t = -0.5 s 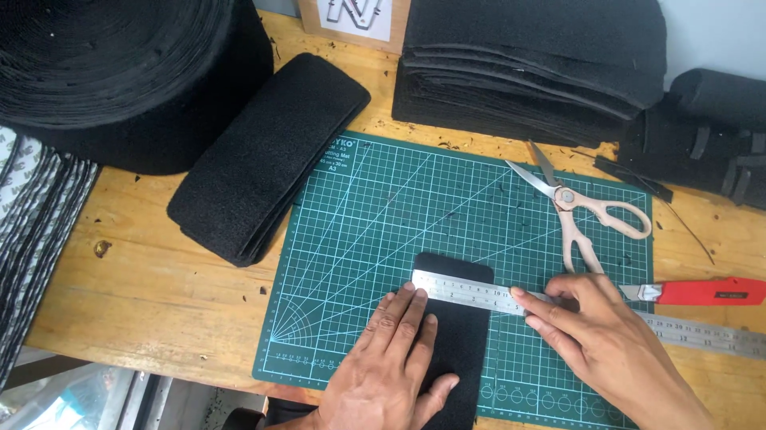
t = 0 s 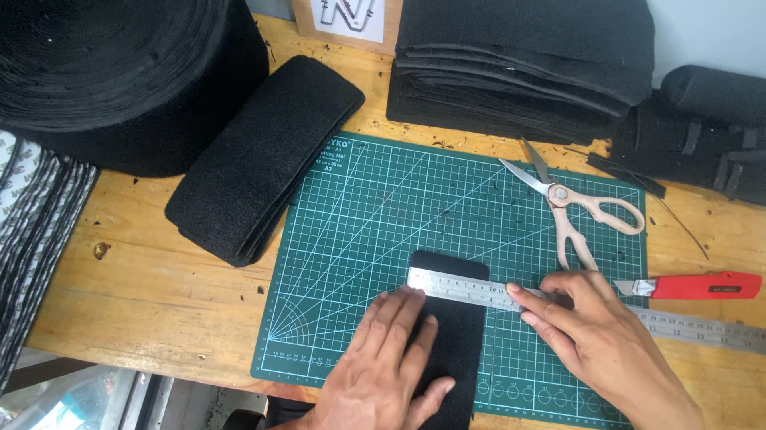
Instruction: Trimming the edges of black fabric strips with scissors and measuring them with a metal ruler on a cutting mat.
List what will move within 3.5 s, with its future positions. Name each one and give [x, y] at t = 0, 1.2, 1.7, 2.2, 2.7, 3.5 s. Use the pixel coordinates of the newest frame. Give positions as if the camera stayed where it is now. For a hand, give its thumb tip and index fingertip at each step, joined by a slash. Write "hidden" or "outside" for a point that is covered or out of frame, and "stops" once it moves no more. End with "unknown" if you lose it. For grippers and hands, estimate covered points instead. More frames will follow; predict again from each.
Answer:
metal ruler: [591, 312] [589, 342] [579, 365] stops
black fabric strip with rounded corners: [444, 352] [430, 290] stops
left hand: [455, 380]/[435, 321] [429, 423]/[403, 363] [420, 425]/[395, 370] stops
right hand: [533, 326]/[508, 291] [538, 356]/[514, 320] [521, 382]/[496, 342] [516, 382]/[493, 345] stops

